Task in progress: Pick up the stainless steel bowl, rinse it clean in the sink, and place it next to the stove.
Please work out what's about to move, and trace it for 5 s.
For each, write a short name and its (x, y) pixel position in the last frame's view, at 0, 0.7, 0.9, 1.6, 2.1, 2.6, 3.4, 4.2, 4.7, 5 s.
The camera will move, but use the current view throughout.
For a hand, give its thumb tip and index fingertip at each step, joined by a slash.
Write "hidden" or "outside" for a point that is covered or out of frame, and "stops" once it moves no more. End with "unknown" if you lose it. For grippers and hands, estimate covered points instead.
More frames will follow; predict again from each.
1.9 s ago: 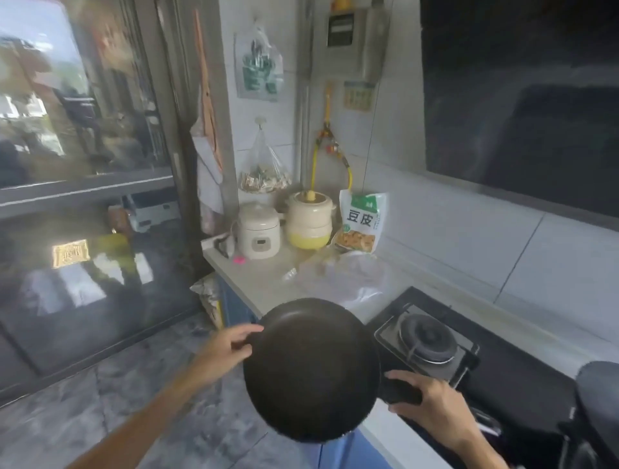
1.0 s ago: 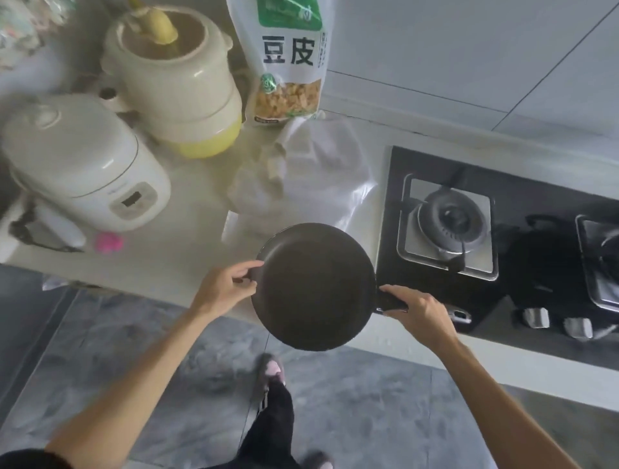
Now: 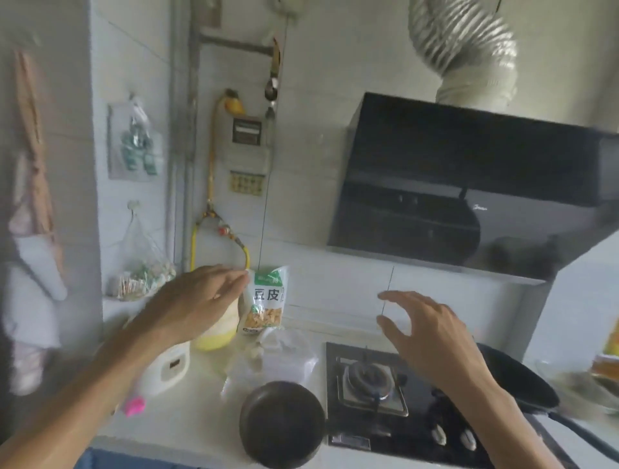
left hand: (250, 275)/(251, 279) (291, 227)/(285, 217) (406, 264)/(392, 245) unknown
right hand: (376, 314)/(375, 289) (481, 287)/(497, 251) outside unknown

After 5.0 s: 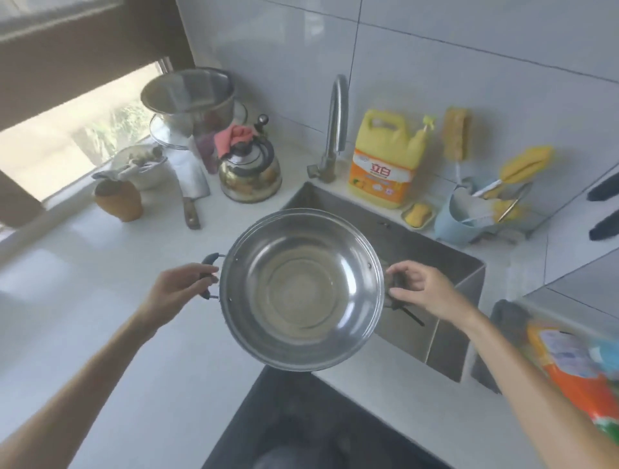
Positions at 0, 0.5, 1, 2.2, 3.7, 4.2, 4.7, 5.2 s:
stainless steel bowl with two black handles: (302, 289) (352, 250) (337, 277) (334, 281) (340, 243) (337, 269) (336, 243) (336, 263)
left hand: (210, 284)/(218, 278) (295, 230)/(299, 227) (292, 256)/(298, 255) (310, 173)/(307, 163) (290, 228)/(296, 226) (286, 261)/(287, 258) (290, 222)/(295, 220) (281, 260)/(285, 256)
right hand: (389, 294)/(386, 278) (409, 265)/(409, 253) (382, 291)/(380, 278) (375, 291)/(375, 280) (387, 264)/(388, 254) (384, 260)/(383, 250) (381, 269)/(383, 260) (385, 253)/(382, 241)

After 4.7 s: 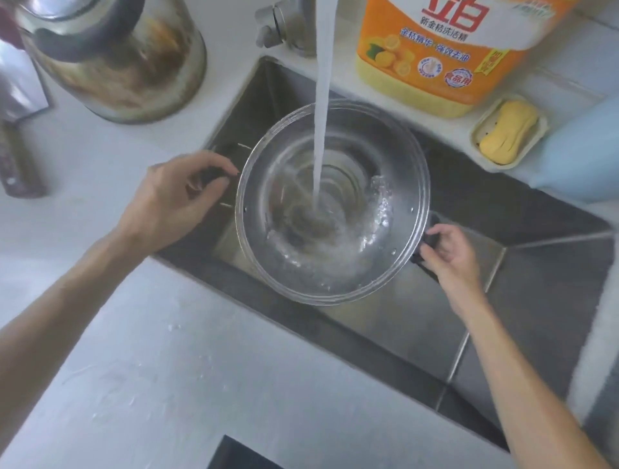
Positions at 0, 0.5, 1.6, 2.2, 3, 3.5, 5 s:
stainless steel bowl with two black handles: (333, 202) (333, 237) (336, 238) (351, 191) (353, 208) (322, 199) (316, 213)
left hand: (224, 179)/(235, 174) (230, 241)/(233, 238) (237, 253)/(228, 247) (248, 205)/(239, 202) (248, 177)/(261, 172) (221, 121)/(236, 106) (209, 223)/(213, 221)
right hand: (418, 247)/(425, 235) (433, 224)/(427, 198) (439, 210)/(429, 190) (451, 232)/(472, 211) (453, 245)/(462, 250) (399, 252)/(387, 244) (415, 189)/(403, 182)

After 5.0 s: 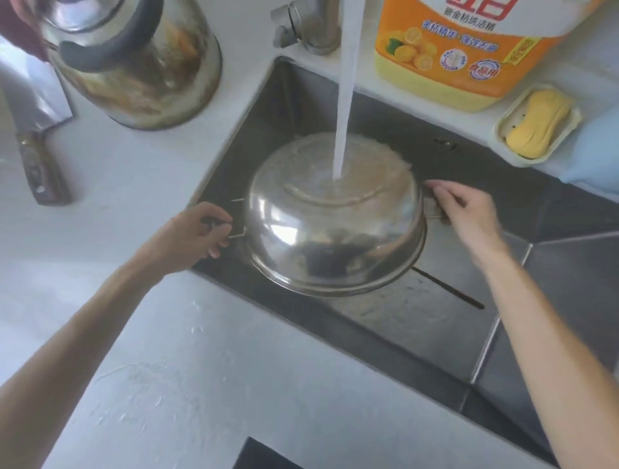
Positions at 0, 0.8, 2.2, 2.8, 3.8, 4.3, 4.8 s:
stainless steel bowl with two black handles: (335, 214) (356, 211) (346, 239) (348, 245) (357, 234) (438, 196) outside
left hand: (228, 226)/(232, 224) (230, 189)/(202, 217) (263, 229)/(270, 212) (291, 64)/(275, 22) (269, 223)/(289, 209) (262, 190)/(285, 177) (392, 154)/(474, 75)
right hand: (437, 187)/(423, 180) (446, 225)/(454, 215) (417, 262)/(421, 245) (414, 267)/(422, 254) (434, 272)/(435, 264) (605, 282)/(600, 280) outside

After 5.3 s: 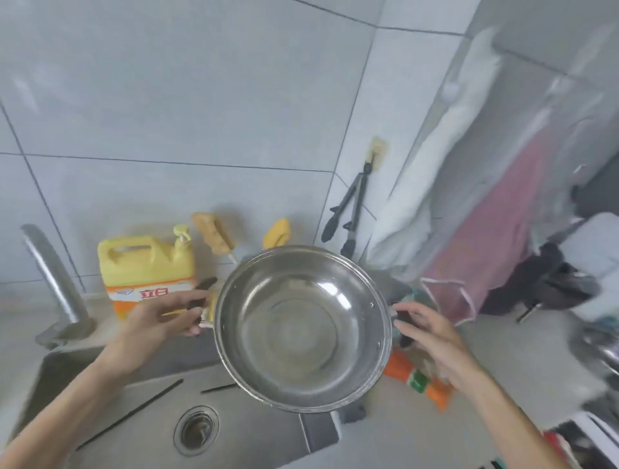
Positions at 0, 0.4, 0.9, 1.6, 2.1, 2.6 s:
stainless steel bowl with two black handles: (303, 329) (525, 381) hidden hidden hidden hidden
left hand: (201, 313)/(212, 299) (403, 308)/(416, 293) outside unknown
right hand: (394, 326)/(390, 310) outside unknown

